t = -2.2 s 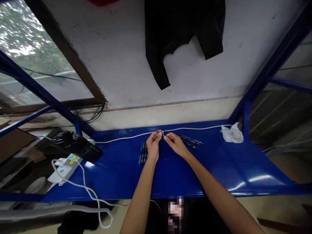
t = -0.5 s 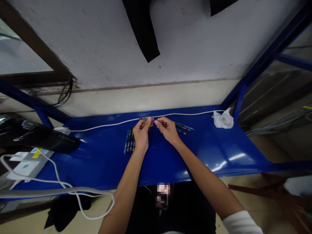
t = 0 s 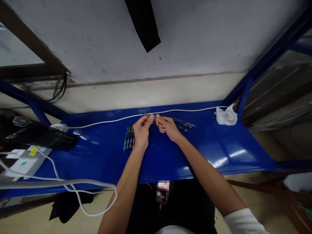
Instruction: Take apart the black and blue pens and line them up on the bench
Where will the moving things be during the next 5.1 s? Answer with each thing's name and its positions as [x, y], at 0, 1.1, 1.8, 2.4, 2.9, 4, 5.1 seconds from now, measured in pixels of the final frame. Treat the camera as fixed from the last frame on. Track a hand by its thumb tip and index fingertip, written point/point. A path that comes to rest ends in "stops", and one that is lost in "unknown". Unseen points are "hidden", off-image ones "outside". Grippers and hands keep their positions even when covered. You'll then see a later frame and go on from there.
black and blue pen: [153, 118] [150, 116] [150, 116] [149, 116] [154, 117] [176, 121] [158, 117]
left hand: [154, 115]/[154, 116] [152, 115]/[153, 115] [151, 115]/[153, 115] [151, 114]/[153, 116] [153, 115]/[152, 114] [144, 111]/[150, 117] [146, 114]/[143, 114]
right hand: [157, 114]/[158, 125] [158, 115]/[157, 124] [155, 117]/[157, 126] [154, 119]/[155, 127] [160, 114]/[160, 117] [185, 107]/[183, 118] [158, 115]/[161, 119]

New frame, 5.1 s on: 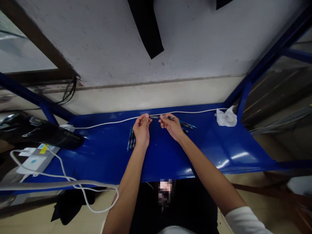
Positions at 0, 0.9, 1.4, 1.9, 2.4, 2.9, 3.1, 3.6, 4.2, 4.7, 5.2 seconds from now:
black and blue pen: [160, 118] [155, 121] [160, 126] [155, 136] hidden hidden hidden hidden hidden hidden hidden
black and blue pen: hidden hidden hidden hidden hidden hidden [174, 123] [174, 122] [164, 115] [158, 119] [158, 119]
left hand: [149, 115]/[147, 115] [149, 115]/[151, 114] [155, 118]/[152, 114] [154, 120]/[152, 114] [152, 117]/[152, 115] [153, 118]/[153, 117] [153, 118]/[154, 117] [156, 118]/[156, 118] [159, 118]/[160, 117] [158, 117]/[161, 115] [158, 117]/[158, 117]
right hand: [161, 116]/[163, 120] [157, 122]/[157, 128] [157, 121]/[157, 117] [161, 115]/[155, 117] [170, 109]/[166, 115] [169, 125]/[170, 122] [171, 123]/[173, 121] [168, 121]/[170, 122] [163, 117]/[164, 116] [158, 119]/[158, 124] [158, 118]/[159, 128]

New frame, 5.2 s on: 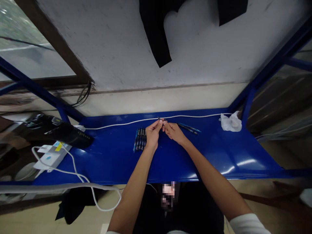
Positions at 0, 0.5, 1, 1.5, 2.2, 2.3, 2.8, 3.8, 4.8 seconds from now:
black and blue pen: [163, 122] [163, 123] [163, 123] [162, 123] [162, 123] [162, 123] [162, 123] [161, 122] [149, 120]
left hand: [164, 120]/[164, 120] [163, 120]/[163, 121] [164, 121]/[160, 121] [164, 121]/[160, 123] [164, 121]/[160, 125] [164, 121]/[160, 126] [162, 120]/[161, 121] [162, 120]/[159, 125] [145, 117]/[145, 121]
right hand: [164, 121]/[164, 131] [162, 125]/[163, 130] [163, 127]/[161, 129] [162, 126]/[163, 130] [162, 126]/[163, 129] [163, 126]/[162, 129] [163, 126]/[162, 127] [162, 126]/[163, 128] [163, 126]/[160, 125]

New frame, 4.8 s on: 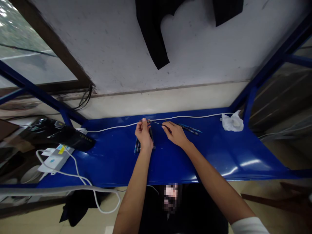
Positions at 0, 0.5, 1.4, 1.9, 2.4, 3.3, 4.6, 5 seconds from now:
black and blue pen: [149, 122] [148, 123] [149, 122] [149, 121] [151, 121] [141, 123] [156, 122] [163, 125]
left hand: [145, 118]/[146, 123] [146, 118]/[147, 122] [148, 118]/[148, 118] [156, 120]/[150, 118] [156, 120]/[153, 119] [142, 120]/[139, 124] [160, 121]/[159, 120] [167, 124]/[165, 123]
right hand: [163, 127]/[161, 126] [163, 127]/[160, 127] [163, 127]/[161, 128] [163, 127]/[161, 127] [163, 127]/[161, 128] [164, 125]/[164, 126] [163, 127]/[162, 129] [164, 128]/[167, 127]

